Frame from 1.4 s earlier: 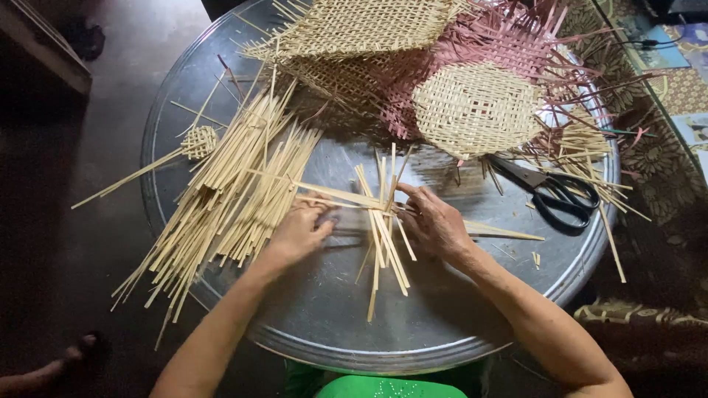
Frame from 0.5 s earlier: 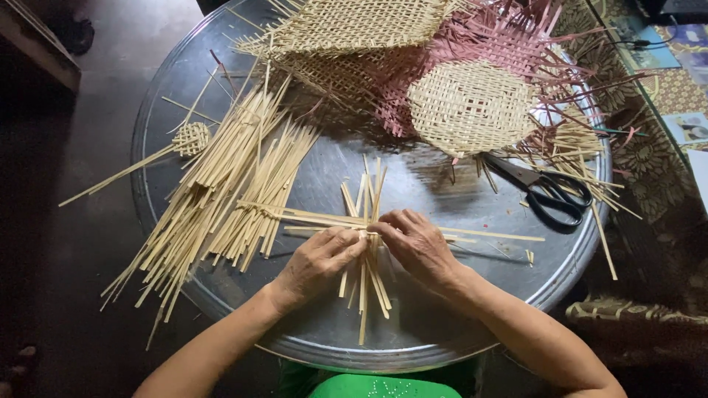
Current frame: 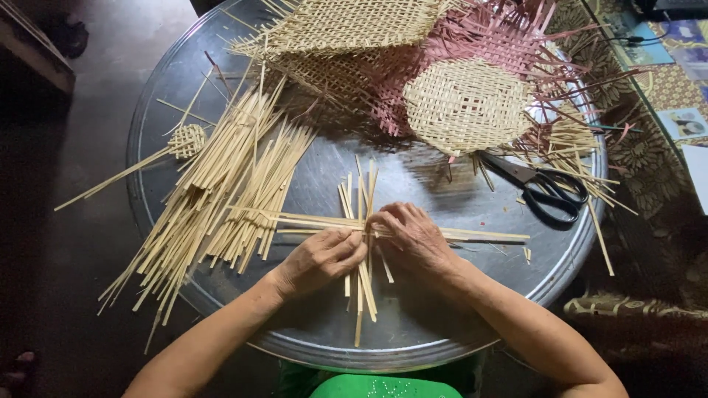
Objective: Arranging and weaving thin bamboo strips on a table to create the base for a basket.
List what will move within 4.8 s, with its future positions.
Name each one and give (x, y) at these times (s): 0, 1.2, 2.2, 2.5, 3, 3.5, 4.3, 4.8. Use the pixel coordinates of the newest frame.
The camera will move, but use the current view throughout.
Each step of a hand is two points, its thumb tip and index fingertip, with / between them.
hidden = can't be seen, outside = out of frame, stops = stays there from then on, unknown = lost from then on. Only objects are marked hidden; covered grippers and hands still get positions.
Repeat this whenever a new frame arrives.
bunch of short bamboo strips: (363, 241) (315, 252) (281, 220) (282, 229) (282, 229) (282, 229) hidden hidden
small bunch of long bamboo strips: (376, 227) (409, 179) (344, 183) (290, 185) (284, 209) (293, 199) hidden hidden
bundle of long bamboo strips: hidden hidden hidden hidden (215, 176) (210, 177) (200, 178) (205, 177)
left hand: (362, 258)/(367, 249) (325, 261)/(335, 265) (258, 214)/(289, 206) (247, 232)/(264, 221) (219, 169)/(211, 160) (225, 151)/(210, 147) (191, 166)/(195, 155) (214, 163)/(212, 156)
right hand: (382, 240)/(372, 221) (416, 188)/(414, 180) (343, 186)/(336, 182) (282, 180)/(280, 184) (288, 196)/(288, 196) (290, 195)/(284, 198) (259, 186)/(245, 173) (255, 185)/(243, 168)

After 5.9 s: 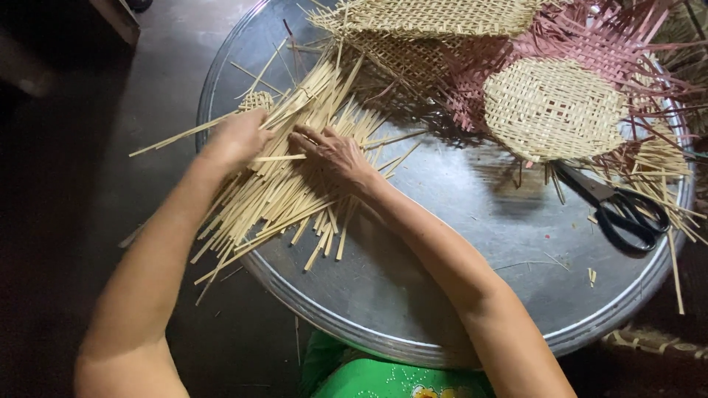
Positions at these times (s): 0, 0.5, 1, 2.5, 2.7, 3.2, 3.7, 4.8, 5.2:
bundle of long bamboo strips: (249, 144) (231, 158) (218, 171) (204, 149) (289, 162) (334, 163) (423, 213) (460, 221) (470, 221)
left hand: (271, 144)/(266, 136) (240, 161)/(237, 153) (204, 195)/(196, 159) (49, 258)/(82, 226) (136, 241)/(181, 203) (318, 191)/(328, 159) (409, 249)/(400, 228) (320, 320)/(323, 316) (236, 162)/(246, 146)
right hand: (311, 154)/(298, 136) (313, 155)/(295, 137) (317, 148)/(291, 133) (349, 146)/(332, 135) (318, 171)/(306, 135) (471, 162)/(450, 153) (478, 226)/(459, 199) (449, 236)/(436, 229) (455, 234)/(450, 234)

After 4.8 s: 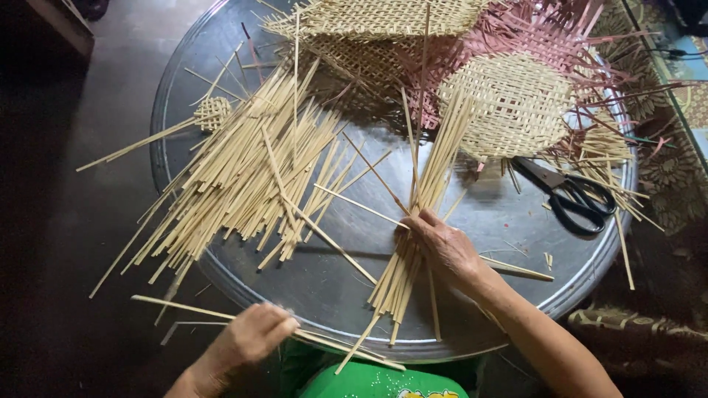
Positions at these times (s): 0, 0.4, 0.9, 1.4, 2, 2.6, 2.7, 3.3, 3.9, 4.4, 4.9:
bundle of long bamboo strips: (420, 216) (430, 216) (434, 212) (432, 212) (431, 211) (395, 202) (393, 202) (393, 201) (386, 195) (356, 150) (264, 90)
left hand: (292, 325)/(294, 321) (193, 171)/(203, 154) (334, 219)/(331, 225) (305, 152)/(310, 146) (429, 210)/(397, 168) (389, 194)/(395, 191) (384, 190)/(391, 183) (291, 127)/(268, 87) (397, 198)/(401, 162) (369, 133)/(376, 128) (226, 8)/(249, 62)
right hand: (414, 231)/(402, 225) (421, 229)/(416, 230) (428, 231)/(421, 223) (426, 232)/(409, 221) (455, 218)/(450, 209) (437, 199)/(427, 195) (437, 198)/(426, 189) (466, 186)/(442, 180) (450, 222)/(437, 223) (434, 226)/(436, 222) (602, 124)/(610, 109)

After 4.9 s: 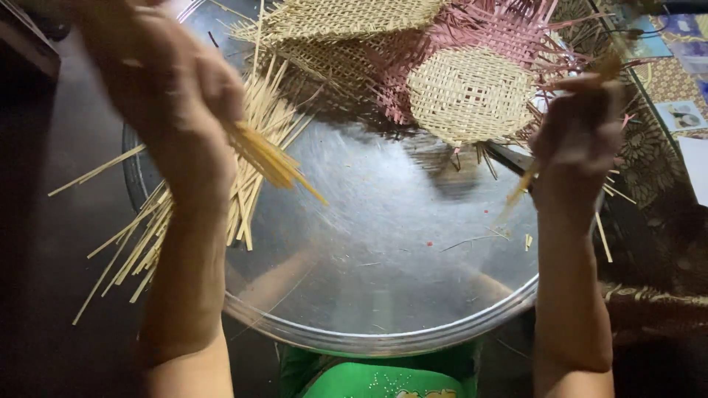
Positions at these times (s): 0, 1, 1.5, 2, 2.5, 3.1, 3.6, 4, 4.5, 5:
bundle of long bamboo strips: (194, 99) (372, 163) (316, 184) (352, 195) (363, 215) (436, 213) (440, 212) (448, 203) stops
left hand: (157, 21)/(196, 73) (380, 175)/(387, 180) (315, 197)/(321, 200) (257, 190)/(230, 150) (368, 242)/(360, 233) (356, 245)/(346, 238) (368, 243)/(355, 235) (365, 237)/(355, 226) (350, 245)/(346, 238) (353, 245)/(345, 232)
right hand: (558, 106)/(563, 91) (385, 166)/(367, 148) (317, 176)/(313, 173) (348, 200)/(344, 187) (365, 216)/(363, 218) (446, 217)/(457, 204) (425, 231)/(425, 221) (390, 251)/(384, 223) (388, 253)/(379, 241) (409, 256)/(400, 233)

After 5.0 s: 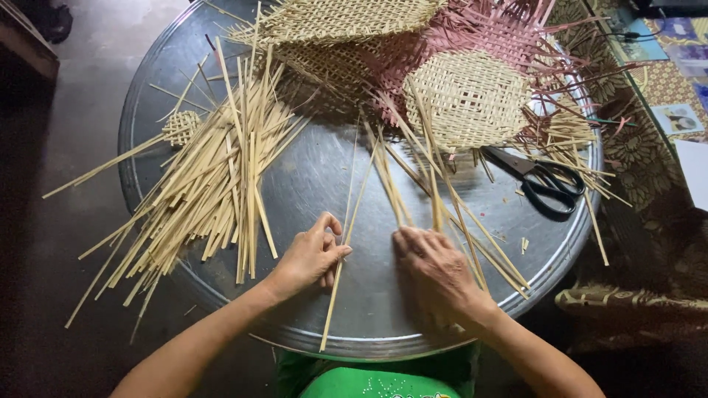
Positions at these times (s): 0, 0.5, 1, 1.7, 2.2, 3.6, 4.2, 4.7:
single bamboo strip: hidden hidden (409, 235) (413, 236) (410, 236) (359, 222) (353, 246) (354, 244)
left hand: (350, 249)/(341, 236) (346, 255)/(349, 245) (341, 265)/(355, 252) (338, 271)/(355, 259) (335, 269)/(355, 259) (337, 269)/(351, 260) (340, 267)/(357, 254) (338, 270)/(352, 258)
right hand: (406, 260)/(396, 237) (372, 271)/(358, 257) (407, 244)/(410, 235) (406, 250)/(413, 240) (415, 243)/(401, 236) (355, 216)/(358, 208) (374, 258)/(362, 240) (351, 315)/(350, 279)

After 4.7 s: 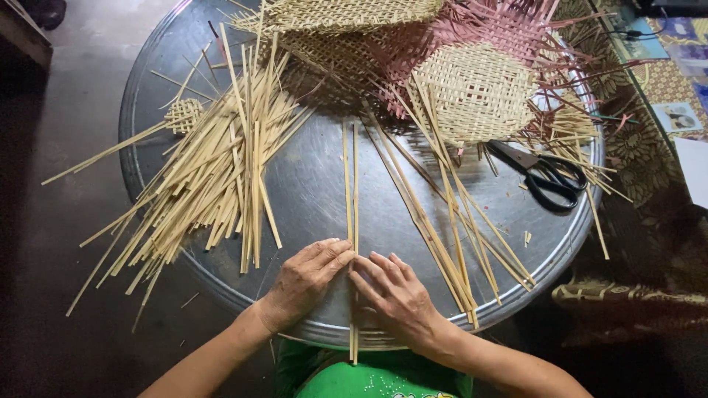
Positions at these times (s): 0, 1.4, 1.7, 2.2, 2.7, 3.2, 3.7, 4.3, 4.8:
bundle of long bamboo strips: (452, 208) (452, 208) (452, 208) (452, 208) (452, 208) (460, 201) (474, 199) (464, 205) (463, 210)
right hand: (351, 309)/(352, 273) (353, 374)/(348, 320) (347, 363)/(343, 333) (345, 350)/(340, 338) (365, 341)/(360, 306) (429, 228)/(435, 196) (465, 217)/(467, 210) (479, 232)/(486, 218) (474, 228)/(483, 219)

